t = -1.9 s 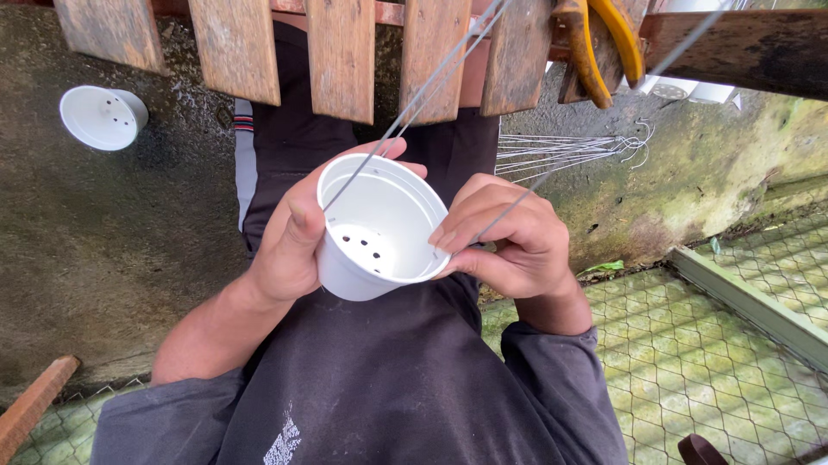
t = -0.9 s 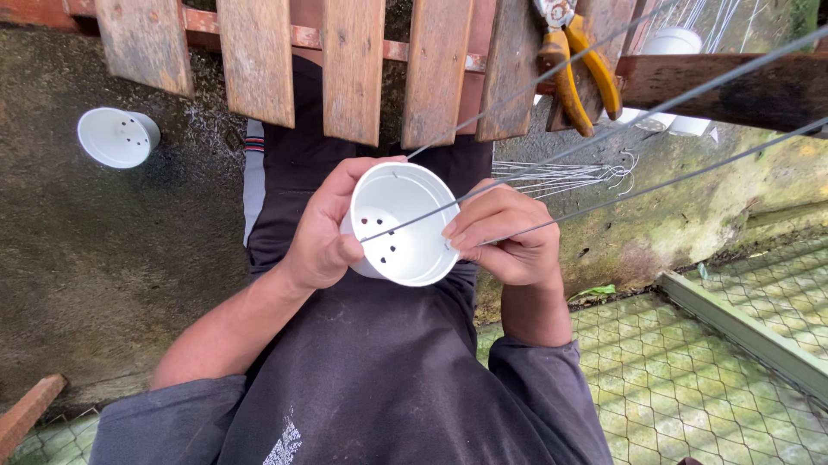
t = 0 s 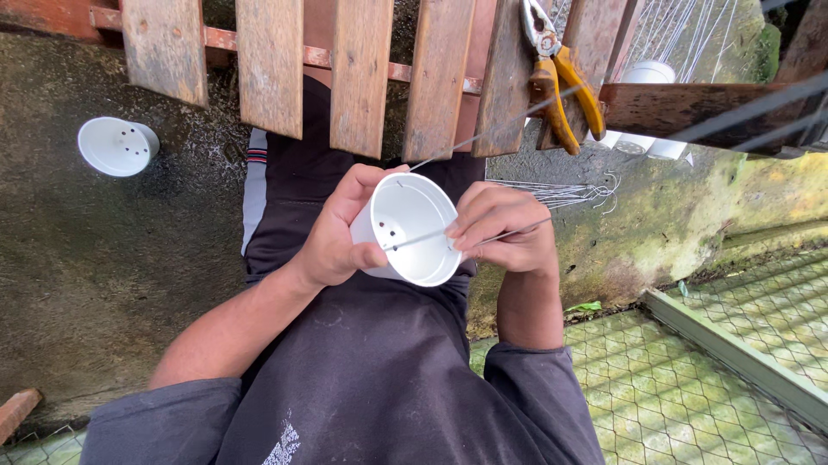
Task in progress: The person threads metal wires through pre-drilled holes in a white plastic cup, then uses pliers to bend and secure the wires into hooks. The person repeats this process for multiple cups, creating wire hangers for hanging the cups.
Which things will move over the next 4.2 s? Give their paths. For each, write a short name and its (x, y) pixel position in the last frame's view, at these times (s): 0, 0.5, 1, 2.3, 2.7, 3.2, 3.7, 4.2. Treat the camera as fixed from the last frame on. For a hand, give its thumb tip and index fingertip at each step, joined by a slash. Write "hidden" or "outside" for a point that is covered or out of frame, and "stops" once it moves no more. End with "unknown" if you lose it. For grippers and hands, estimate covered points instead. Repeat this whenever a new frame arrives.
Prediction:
white plastic cup: (408, 230) (418, 286) (427, 297) (426, 274) (404, 242) (411, 255) (427, 282) (432, 292)
yellow-handled pliers: (556, 71) (556, 71) (556, 71) (556, 71) (569, 76) (588, 98) (518, 211) (504, 226)
three-strand wire hanger: (621, 155) (630, 316) (624, 305) (634, 267) (549, 119) (615, 153) (645, 276) (643, 295)
left hand: (376, 262)/(397, 178) (419, 350)/(427, 237) (441, 364)/(445, 244) (426, 317)/(433, 220) (367, 242)/(402, 192) (379, 275)/(411, 201) (422, 337)/(428, 222) (425, 350)/(431, 241)
right hand: (463, 263)/(465, 242) (473, 278)/(461, 249) (494, 277)/(476, 261) (455, 225)/(454, 211) (553, 113)/(609, 72) (573, 122)/(605, 100) (511, 217)/(516, 207) (515, 229)/(512, 217)

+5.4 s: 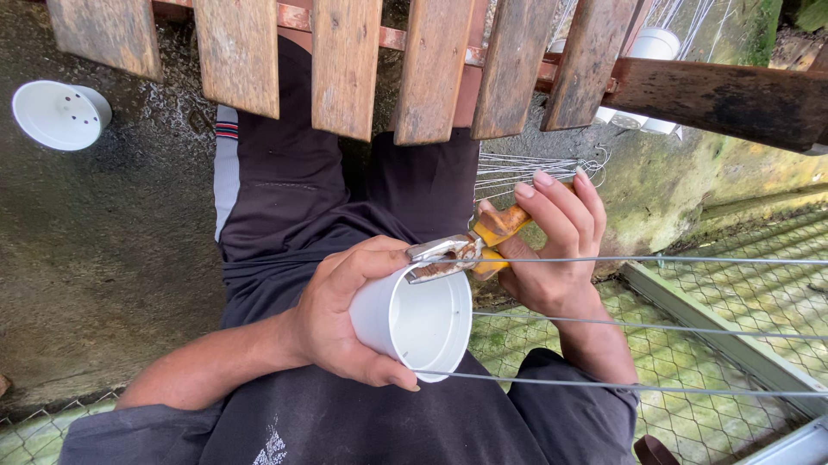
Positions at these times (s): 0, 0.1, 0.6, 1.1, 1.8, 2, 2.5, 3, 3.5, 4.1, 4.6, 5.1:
three-strand wire hanger: (634, 325) (634, 328) (636, 328) (638, 340) (636, 355) (635, 357) (636, 355) (635, 339) (627, 350) (627, 355) stops
left hand: (406, 390)/(412, 261) (407, 391)/(412, 263) (410, 389)/(412, 264) (411, 396)/(414, 270) (413, 404)/(416, 276) (417, 405)/(421, 277) (421, 401)/(423, 285) (423, 388)/(422, 277) (418, 390)/(423, 268) (417, 392)/(417, 277) stops
right hand: (484, 222)/(488, 220) (485, 220)/(486, 218) (479, 218)/(481, 213) (479, 220)/(489, 216) (481, 227)/(509, 230) (490, 238)/(512, 233) (494, 244)/(516, 235) (484, 245)/(506, 228) (485, 214)/(492, 211) (478, 222)/(504, 220) (482, 229)/(505, 220) (490, 241)/(509, 223)

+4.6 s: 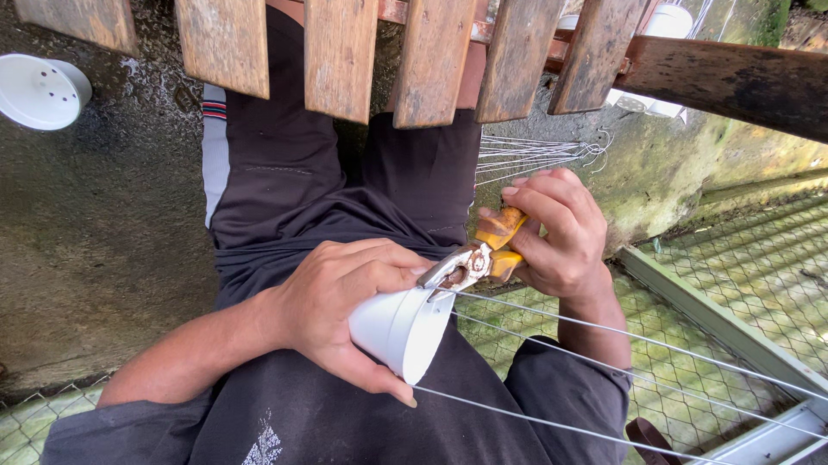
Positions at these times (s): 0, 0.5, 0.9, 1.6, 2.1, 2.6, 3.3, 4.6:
white plastic cup: (402, 332) (402, 331) (404, 326) (403, 252) (403, 257) (398, 246) (409, 234) (403, 184)
yellow-handled pliers: (488, 253) (487, 253) (490, 248) (521, 143) (511, 142) (492, 139) (488, 129) (542, 145)
three-strand wire hanger: (627, 372) (627, 372) (631, 372) (629, 135) (627, 127) (604, 113) (653, 127) (712, 67)
left hand: (407, 397)/(411, 285) (406, 395)/(411, 285) (406, 392)/(416, 275) (363, 239)/(414, 207) (352, 247)/(412, 211) (332, 245)/(397, 200) (362, 235)/(409, 180) (452, 257)/(357, 119)
right hand: (480, 227)/(505, 218) (489, 239)/(509, 221) (477, 215)/(501, 215) (460, 192)/(462, 176) (454, 187)/(454, 178) (456, 199)/(431, 177) (448, 182)/(423, 163) (480, 165)/(469, 134)

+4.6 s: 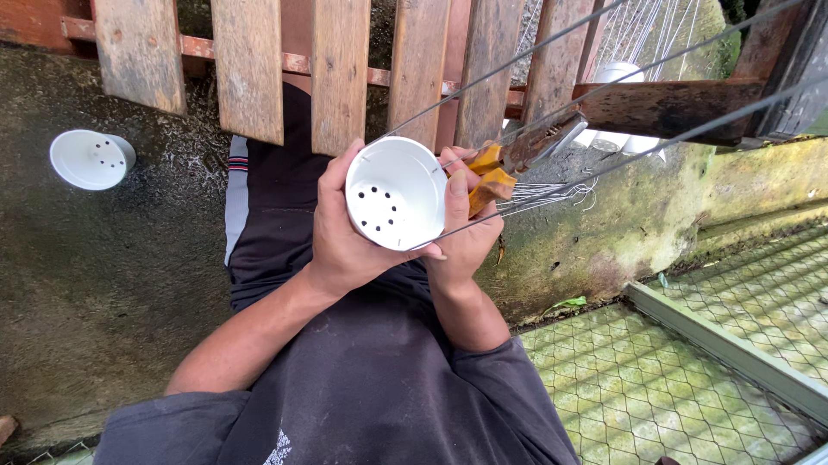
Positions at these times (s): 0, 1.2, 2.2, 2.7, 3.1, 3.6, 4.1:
white plastic cup: (395, 194) (396, 280) (405, 283) (395, 276) (403, 269) (399, 274) (404, 291)
yellow-handled pliers: (505, 161) (482, 220) (477, 237) (483, 222) (478, 217) (486, 220) (478, 235)
three-strand wire hanger: (608, 90) (626, 308) (534, 281) (608, 269) (597, 265) (606, 285) (607, 301)
left hand: (439, 256)/(358, 145) (401, 332)/(398, 221) (414, 343)/(412, 231) (408, 335)/(394, 220) (404, 349)/(400, 211) (402, 348)/(399, 214) (407, 368)/(398, 234)
right hand: (457, 180)/(447, 158) (476, 228)/(486, 199) (486, 214)/(502, 216) (491, 221)/(490, 198) (494, 214)/(488, 187) (493, 222)/(496, 200) (484, 223)/(494, 193)

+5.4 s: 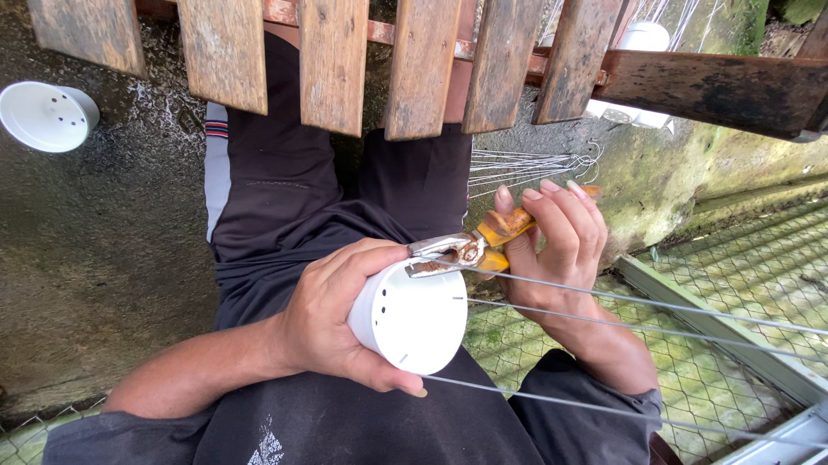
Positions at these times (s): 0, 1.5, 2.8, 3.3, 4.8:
yellow-handled pliers: (488, 242) (485, 252) (486, 256) stops
three-strand wire hanger: (634, 328) (626, 346) (608, 372) (610, 373) (593, 370)
left hand: (412, 400)/(401, 254) (414, 406)/(405, 259) (403, 414)/(410, 264) (409, 410)/(418, 267) (409, 411)/(406, 265)
right hand: (494, 217)/(505, 203) (482, 228)/(493, 204) (481, 221)/(499, 219) (482, 233)/(498, 224) (483, 229)/(507, 227)

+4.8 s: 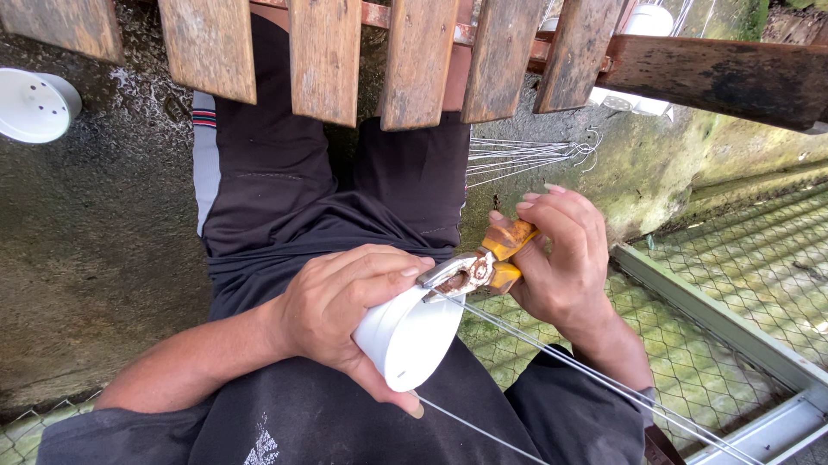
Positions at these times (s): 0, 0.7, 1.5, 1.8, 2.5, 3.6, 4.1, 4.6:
white plastic cup: (409, 336) (410, 339) (413, 341) (412, 342) (411, 340) (396, 251) (402, 245) (410, 195)
yellow-handled pliers: (493, 261) (494, 263) (498, 258) (499, 261) (495, 263) (497, 128) (506, 134) (521, 108)
three-strand wire hanger: (602, 381) (590, 379) (610, 381) (606, 381) (609, 382) (576, 74) (593, 79) (555, 77)
left hand: (411, 418)/(407, 272) (412, 423)/(413, 281) (411, 427)/(417, 277) (412, 428)/(414, 276) (411, 425)/(416, 281) (331, 255)/(409, 199) (348, 265)/(401, 195) (353, 237)/(350, 123)
right hand: (486, 228)/(511, 226) (482, 251)/(515, 235) (490, 226)/(510, 220) (495, 225)/(518, 230) (484, 250)/(516, 228) (438, 182)/(443, 172) (450, 177)/(437, 155) (483, 149)/(444, 124)

